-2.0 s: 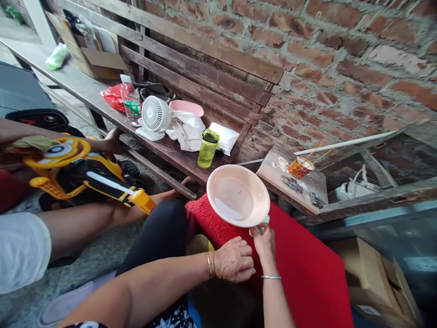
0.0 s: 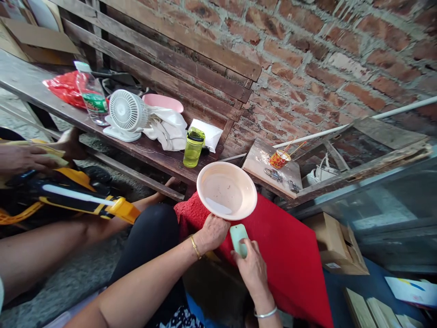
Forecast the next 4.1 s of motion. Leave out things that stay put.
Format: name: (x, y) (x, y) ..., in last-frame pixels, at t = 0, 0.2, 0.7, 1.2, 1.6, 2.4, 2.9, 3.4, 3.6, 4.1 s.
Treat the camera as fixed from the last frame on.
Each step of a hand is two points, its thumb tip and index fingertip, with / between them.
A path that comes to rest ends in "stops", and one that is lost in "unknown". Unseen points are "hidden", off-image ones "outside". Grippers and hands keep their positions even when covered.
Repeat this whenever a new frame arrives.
mint green scrub brush: (240, 240) (279, 257) (268, 259) (247, 257) (324, 304) (248, 242) (251, 232) (246, 230) (260, 235) (252, 237)
left hand: (223, 227)/(225, 228) (223, 229)/(224, 231) (226, 230)/(227, 232) (228, 232)/(228, 234) (225, 234)/(226, 237) (220, 229)/(220, 231) (221, 229)/(221, 232) (221, 229)/(222, 231) (221, 233)/(223, 229) (220, 253)/(230, 231)
right hand: (236, 250)/(238, 244) (273, 261)/(278, 259) (263, 269)/(265, 261) (249, 269)/(250, 260) (316, 300)/(321, 305) (245, 250)/(246, 244) (245, 236)/(250, 234) (242, 235)/(245, 232) (255, 241)/(259, 237) (248, 244)/(250, 238)

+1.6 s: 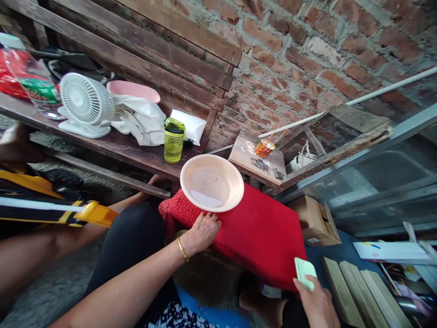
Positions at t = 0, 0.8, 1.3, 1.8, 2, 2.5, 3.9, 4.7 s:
mint green scrub brush: (306, 274) (237, 231) (240, 221) (235, 220) (248, 223) (241, 225) (272, 266) (308, 290)
left hand: (214, 226)/(216, 229) (208, 222)/(209, 224) (209, 223)/(210, 225) (210, 222)/(211, 224) (210, 226)/(212, 222) (210, 245)/(219, 222) (209, 242)/(223, 222) (204, 238)/(222, 220)
right hand: (300, 272)/(304, 275) (234, 239)/(236, 233) (234, 226)/(239, 223) (231, 226)/(234, 222) (244, 229)/(248, 225) (237, 233)/(239, 227) (268, 277)/(271, 267) (300, 283)/(309, 283)

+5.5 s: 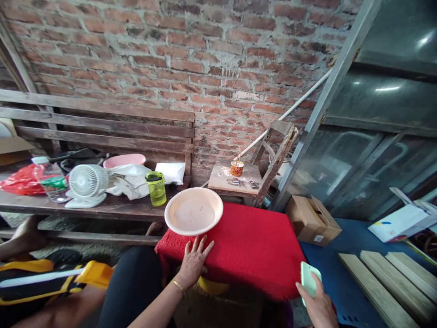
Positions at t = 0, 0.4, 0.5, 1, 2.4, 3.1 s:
mint green scrub brush: (311, 282) (312, 284) (313, 283) (233, 261) (245, 266) (245, 254)
right hand: (301, 277)/(310, 273) (301, 279)/(310, 272) (302, 279)/(313, 271) (234, 275)/(231, 258) (246, 279)/(244, 266) (244, 264)/(243, 254)

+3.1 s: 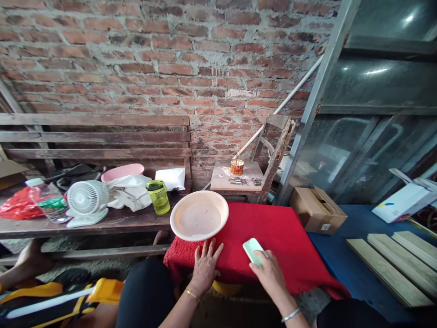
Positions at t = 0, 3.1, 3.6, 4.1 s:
mint green scrub brush: (255, 252) hidden hidden (242, 265)

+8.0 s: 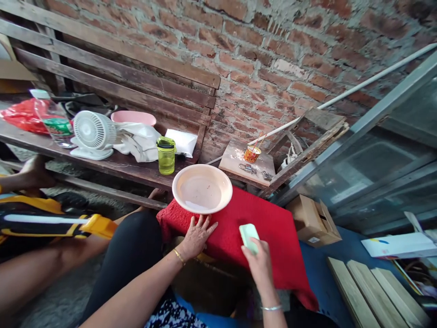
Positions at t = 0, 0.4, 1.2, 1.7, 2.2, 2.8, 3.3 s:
mint green scrub brush: (250, 239) (276, 249) (262, 237) (276, 241) (244, 220) (278, 246) (277, 246)
left hand: (205, 246)/(218, 223) (204, 244)/(218, 223) (207, 245)/(218, 223) (209, 239)/(218, 224) (211, 233)/(217, 224) (207, 242)/(217, 223) (205, 243)/(216, 223)
right hand: (248, 248)/(251, 242) (268, 250)/(272, 249) (256, 244)/(259, 238) (268, 243)/(271, 240) (242, 228)/(243, 222) (271, 248)/(275, 245) (272, 248)/(274, 245)

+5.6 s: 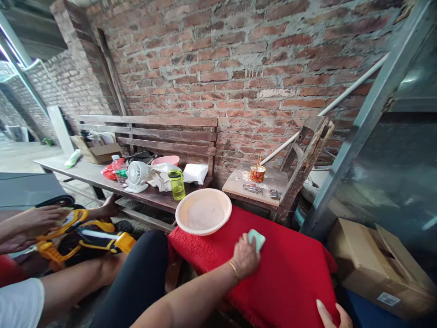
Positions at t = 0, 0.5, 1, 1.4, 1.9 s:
mint green scrub brush: (255, 241) (239, 223) (252, 228) (296, 262) (244, 240)
left hand: (257, 256)/(253, 240) (244, 230)/(240, 222) (256, 237)/(252, 229) (301, 279)/(294, 260) (247, 250)/(244, 238)

